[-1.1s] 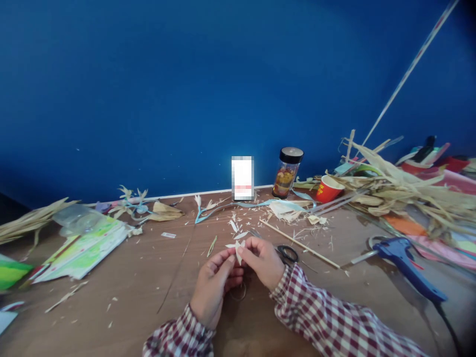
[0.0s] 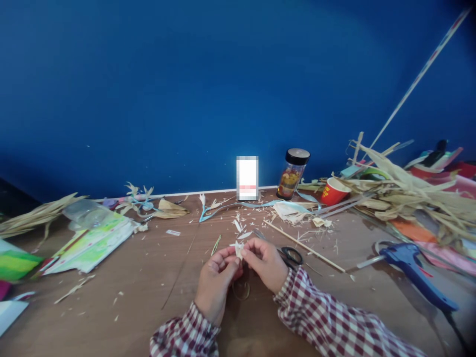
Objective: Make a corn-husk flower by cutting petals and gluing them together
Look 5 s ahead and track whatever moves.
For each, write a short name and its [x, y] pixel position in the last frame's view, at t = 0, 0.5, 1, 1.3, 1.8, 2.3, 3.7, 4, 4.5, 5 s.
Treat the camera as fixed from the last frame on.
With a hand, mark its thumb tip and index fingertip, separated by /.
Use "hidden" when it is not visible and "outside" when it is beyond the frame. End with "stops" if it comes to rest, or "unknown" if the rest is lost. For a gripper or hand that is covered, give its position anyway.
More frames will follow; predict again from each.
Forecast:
right hand: [242, 250]/[244, 255] [242, 252]/[242, 256] [242, 251]/[244, 257] [242, 251]/[244, 257] [240, 254]/[243, 258] [240, 252]/[245, 260] [242, 250]/[245, 257] [239, 253]/[242, 259] [246, 248]/[246, 254] [254, 241]/[252, 244]

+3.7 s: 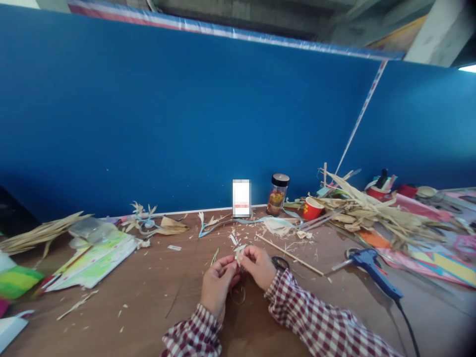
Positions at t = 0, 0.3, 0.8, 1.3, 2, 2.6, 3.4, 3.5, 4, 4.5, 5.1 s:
blue hot glue gun: [369, 263] [369, 263] [369, 263] [369, 263] [369, 263] [369, 263] [375, 263] [380, 262] [390, 263] [349, 270] [412, 268]
thin tape ring: [355, 256] [355, 256] [355, 256] [355, 256] [355, 256] [355, 256] [355, 256] [366, 256] [370, 255] [328, 259] [326, 268]
pale corn-husk petal: [238, 256] [237, 256] [236, 256] [235, 257] [239, 260] [241, 259] [238, 253] [237, 253] [238, 255] [315, 251] [312, 253]
left hand: [238, 262]/[234, 258] [238, 263]/[234, 258] [237, 261]/[232, 257] [239, 264]/[232, 255] [243, 264]/[241, 267] [241, 264]/[239, 269] [245, 270]/[238, 266] [245, 270]/[237, 266] [245, 269]/[238, 266] [320, 264]/[318, 267] [318, 266]/[319, 268]
right hand: [239, 256]/[241, 263] [236, 258]/[239, 265] [242, 255]/[242, 260] [249, 251]/[246, 254] [240, 256]/[240, 259] [241, 253]/[240, 256] [384, 277]/[385, 271] [392, 277]/[392, 270] [416, 282]/[415, 272] [375, 298]/[374, 283] [434, 294]/[434, 284]

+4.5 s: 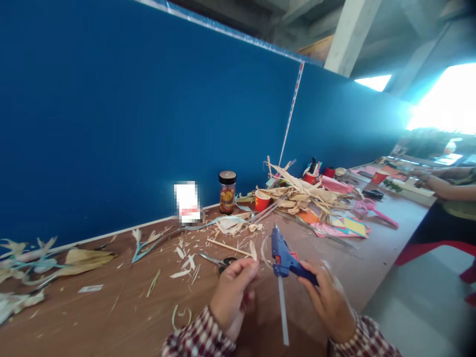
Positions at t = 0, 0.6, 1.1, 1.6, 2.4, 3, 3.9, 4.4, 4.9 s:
blue hot glue gun: [284, 258] [327, 241] [354, 247] [289, 246] [202, 252] [206, 251] [192, 272] stops
thin tape ring: [270, 250] [267, 260] [296, 263] [294, 263] [290, 262] stops
pale corn-husk petal: [253, 251] [254, 250] [294, 242] [222, 255] [190, 276] [195, 278] [169, 269] stops
left hand: [256, 263]/[256, 266] [259, 262]/[260, 264] [298, 248]/[292, 249] [225, 260]/[222, 269] [193, 284]/[192, 293] [194, 286]/[193, 294] [165, 278]/[168, 283] stops
right hand: [303, 277]/[301, 265] [338, 259]/[339, 250] [362, 268]/[362, 257] [288, 263]/[283, 262] [193, 279]/[199, 259] [198, 268]/[203, 256] [208, 277]/[202, 287] [208, 275]/[203, 289] [208, 277]/[205, 291]

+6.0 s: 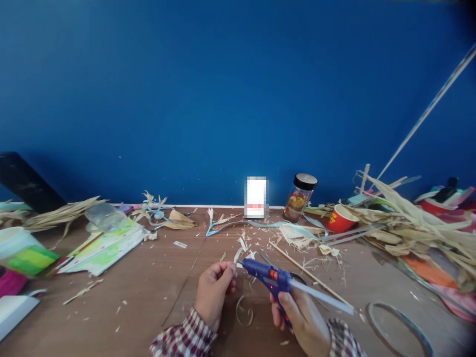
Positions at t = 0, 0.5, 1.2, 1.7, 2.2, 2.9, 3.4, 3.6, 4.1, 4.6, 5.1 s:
blue hot glue gun: [271, 278] [275, 275] [408, 307] [402, 309] [401, 299] stops
pale corn-husk petal: [237, 256] [233, 252] [233, 251] [235, 252] [235, 253] [228, 249] [213, 244] [215, 245] [218, 247] [224, 248] [236, 256]
pale corn-husk petal: [242, 244] [242, 244] [242, 244] [242, 244] [242, 244] [242, 244] [242, 244] [242, 244] [242, 241] [250, 240] [247, 261]
left hand: [235, 265]/[236, 270] [233, 262]/[233, 266] [234, 268]/[231, 263] [237, 272]/[232, 265] [238, 268]/[233, 264] [228, 261]/[227, 261] [216, 255]/[214, 257] [217, 256]/[215, 257] [222, 258]/[219, 259] [227, 261]/[224, 261] [238, 268]/[237, 269]
right hand: [279, 288]/[271, 303] [281, 292]/[273, 284] [428, 334]/[424, 313] [418, 333]/[417, 313] unknown

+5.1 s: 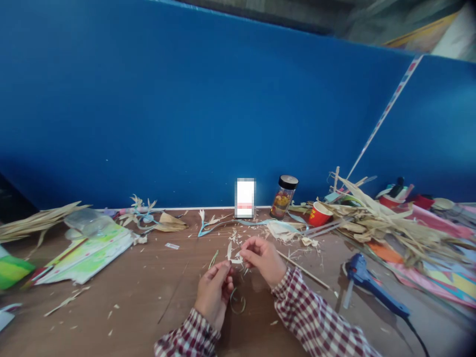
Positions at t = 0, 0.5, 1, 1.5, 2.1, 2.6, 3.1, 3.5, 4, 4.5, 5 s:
pale corn-husk petal: [229, 251] [236, 256] [237, 255] [237, 254] [237, 253] [236, 254] [235, 255] [236, 256] [238, 258] stops
left hand: [232, 262]/[230, 263] [239, 265]/[236, 267] [239, 265]/[237, 268] [239, 265]/[237, 266] [240, 265]/[237, 267] [241, 265]/[237, 267] [240, 265]/[237, 269] [241, 267]/[237, 271] stops

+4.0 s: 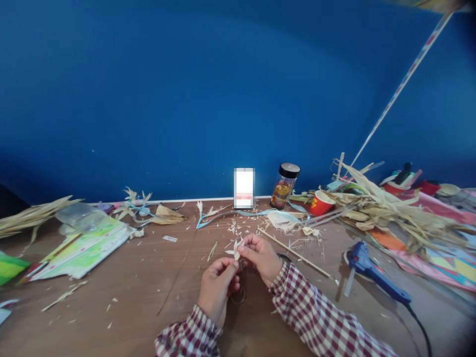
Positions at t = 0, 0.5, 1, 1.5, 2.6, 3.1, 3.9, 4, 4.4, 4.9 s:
pale corn-husk petal: [236, 250] [238, 251] [237, 251] [233, 248] [223, 242] [206, 234] [218, 239] stops
pale corn-husk petal: [239, 248] [240, 249] [240, 249] [238, 248] [227, 242] [211, 234] [222, 240] stops
left hand: [240, 261]/[237, 264] [241, 262]/[238, 266] [241, 261]/[238, 264] [238, 258]/[236, 261] [226, 252]/[224, 253] [210, 244]/[208, 244] [222, 251]/[220, 251] [222, 251]/[219, 251] [226, 252]/[222, 252] [226, 253]/[223, 251]
right hand: [239, 247]/[243, 246] [239, 248]/[243, 245] [239, 248]/[243, 245] [239, 249]/[238, 248] [242, 248]/[242, 242] [250, 266]/[248, 263] unknown

